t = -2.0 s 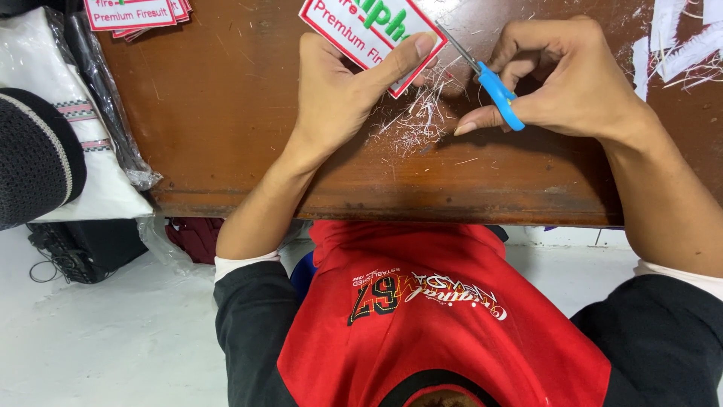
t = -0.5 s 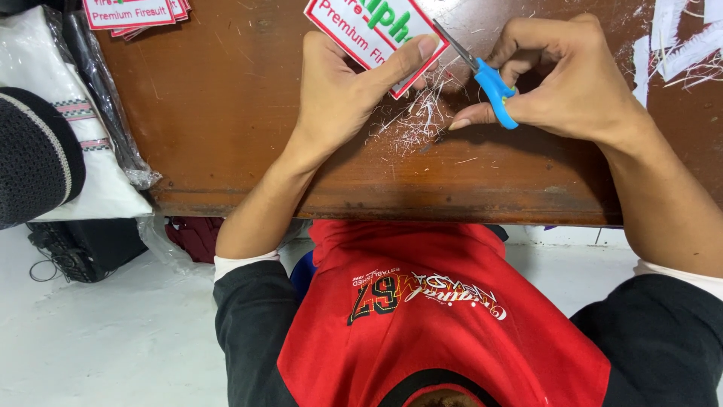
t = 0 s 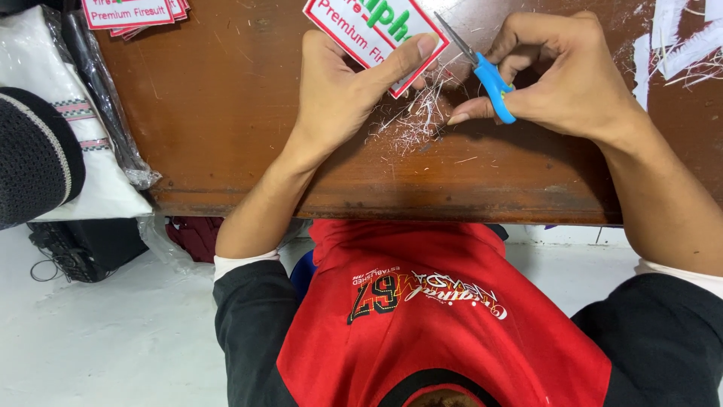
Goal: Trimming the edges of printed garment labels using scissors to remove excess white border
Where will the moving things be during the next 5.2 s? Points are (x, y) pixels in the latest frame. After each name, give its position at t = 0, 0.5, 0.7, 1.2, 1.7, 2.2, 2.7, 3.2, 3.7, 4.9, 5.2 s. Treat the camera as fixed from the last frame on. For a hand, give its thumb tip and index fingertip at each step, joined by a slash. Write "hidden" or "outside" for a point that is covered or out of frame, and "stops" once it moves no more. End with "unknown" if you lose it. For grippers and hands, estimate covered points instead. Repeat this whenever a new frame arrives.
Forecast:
red-bordered white Alpha label: (377, 29) (380, 31) (380, 30) (405, 59) (428, 51) (411, 43) (416, 51) stops
blue-handled scissors: (481, 68) (479, 68) (480, 66) (518, 35) (512, 43) (478, 76) (469, 92) (467, 82) (468, 78) stops
left hand: (429, 42)/(419, 69) (432, 45)/(419, 69) (433, 44)/(421, 71) (430, 49)/(431, 2) outside/(405, 0) (411, 22)/(413, 23) (421, 39)/(414, 34) (422, 39)/(416, 35) (414, 36)/(414, 25) (423, 43)/(418, 32) (420, 42)/(418, 29)
right hand: (459, 121)/(497, 79) (447, 116)/(499, 82) (449, 112)/(496, 77) (477, 89)/(496, 56) (464, 85)/(518, 38) (455, 138)/(485, 90) (445, 144)/(482, 96) (433, 117)/(479, 83) (434, 118)/(487, 76) (434, 109)/(490, 73) (435, 114)/(492, 69)

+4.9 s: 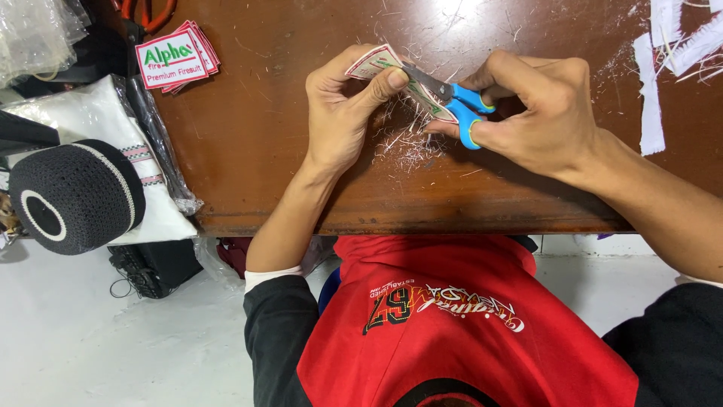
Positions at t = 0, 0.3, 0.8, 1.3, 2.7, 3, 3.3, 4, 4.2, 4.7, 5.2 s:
red-bordered white Alpha label: (401, 84) (399, 83) (404, 96) (405, 97) (410, 99) (415, 104) (416, 102) (414, 102) (415, 103) (402, 84) (363, 51)
blue-handled scissors: (454, 98) (454, 95) (456, 97) (459, 96) (459, 95) (460, 94) (459, 94) (460, 94) (461, 90) (481, 71) (499, 58)
left hand: (403, 74)/(399, 65) (399, 75)/(397, 63) (407, 81)/(397, 73) (405, 78)/(402, 69) (406, 75)/(406, 65) (412, 82)/(413, 72) (412, 80)/(413, 70) (414, 81)/(414, 71) (417, 82)/(417, 72) (398, 73)/(395, 57) (383, 82)/(398, 75)
right hand: (427, 129)/(476, 92) (428, 134)/(477, 88) (460, 111)/(475, 93) (462, 116)/(476, 100) (452, 117)/(480, 100) (453, 118)/(481, 96) (442, 122)/(482, 99) (443, 124)/(478, 98) (439, 121)/(484, 99) (455, 112)/(495, 83) (537, 76)/(531, 37)

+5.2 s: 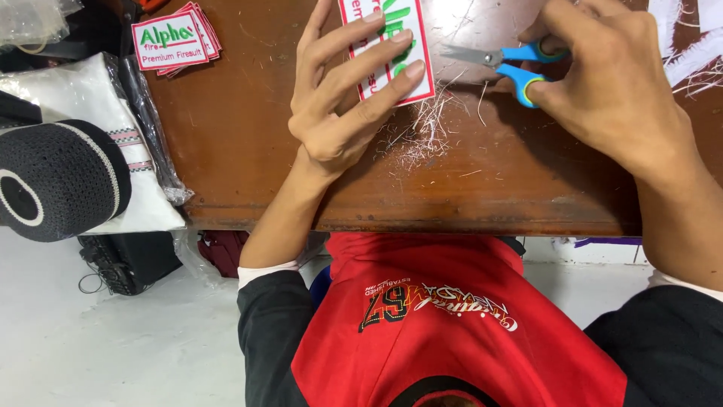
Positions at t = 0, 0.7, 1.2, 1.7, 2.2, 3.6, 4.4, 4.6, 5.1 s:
red-bordered white Alpha label: (386, 41) (407, 54) (431, 50) (373, 39) (370, 46) stops
blue-handled scissors: (506, 62) (509, 70) (514, 71) (470, 102) (464, 109) stops
left hand: (403, 74)/(420, 67) (435, 87)/(450, 86) (419, 65)/(403, 14) (419, 70)/(414, 71) (415, 74)/(402, 74) (412, 73)/(404, 70) (414, 71)/(402, 68) (417, 74)/(406, 65) (421, 74)/(409, 57)
right hand: (541, 81)/(538, 43) (464, 114)/(510, 67) (468, 109)/(526, 59) (449, 160)/(486, 116) (447, 162)/(480, 122) (442, 155)/(484, 120) (441, 155)/(486, 119) (443, 159)/(486, 119) (440, 150)/(490, 117)

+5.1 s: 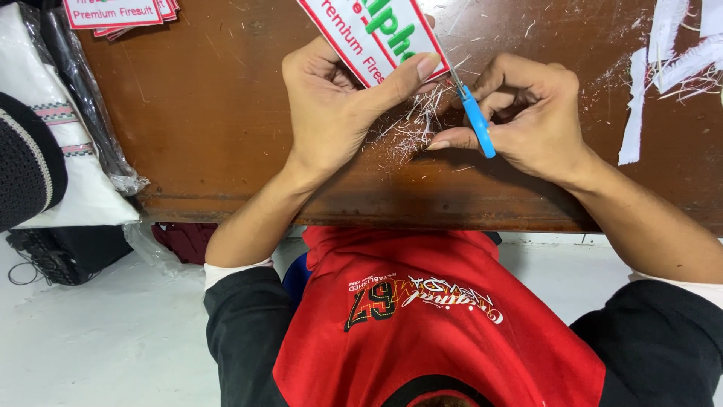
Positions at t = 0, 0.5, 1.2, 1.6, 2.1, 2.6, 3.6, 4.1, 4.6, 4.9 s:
red-bordered white Alpha label: (373, 27) (372, 32) (375, 36) (375, 36) (382, 41) (384, 42) (383, 41) (381, 48) stops
left hand: (432, 64)/(419, 43) (416, 52)/(408, 63) (420, 57)/(410, 70) (420, 58)/(407, 77) (425, 62)/(411, 79) (427, 63)/(410, 83) (413, 46)/(404, 63) (418, 51)/(392, 92) (419, 49)/(402, 79) (417, 49)/(402, 77)

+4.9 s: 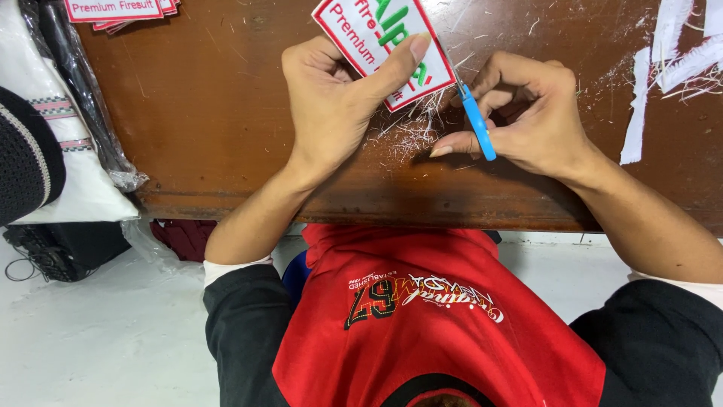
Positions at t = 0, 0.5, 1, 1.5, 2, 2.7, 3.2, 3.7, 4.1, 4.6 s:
red-bordered white Alpha label: (384, 42) (385, 40) (377, 37) (377, 35) (379, 37) (386, 40) (386, 41) (394, 46) (388, 41) (393, 55)
left hand: (422, 45)/(406, 73) (423, 44)/(407, 72) (414, 37)/(407, 56) (415, 38)/(404, 67) (419, 39)/(405, 70) (424, 45)/(410, 71) (424, 45)/(410, 71) (429, 51)/(413, 78) (422, 42)/(409, 68) (422, 49)/(403, 85)

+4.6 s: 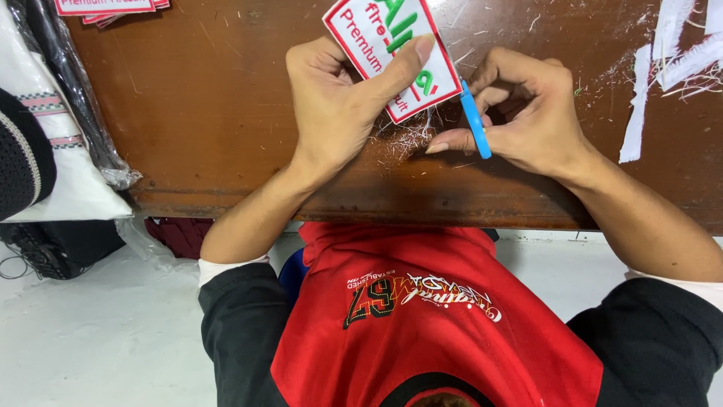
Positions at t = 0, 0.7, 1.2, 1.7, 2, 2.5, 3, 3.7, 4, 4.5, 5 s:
left hand: (424, 44)/(404, 81) (424, 41)/(406, 81) (426, 44)/(410, 81) (427, 43)/(411, 80) (423, 40)/(413, 71) (423, 40)/(412, 67) (421, 40)/(412, 70) (427, 43)/(414, 72) (427, 45)/(418, 65) (426, 44)/(415, 75) (426, 43)/(413, 77)

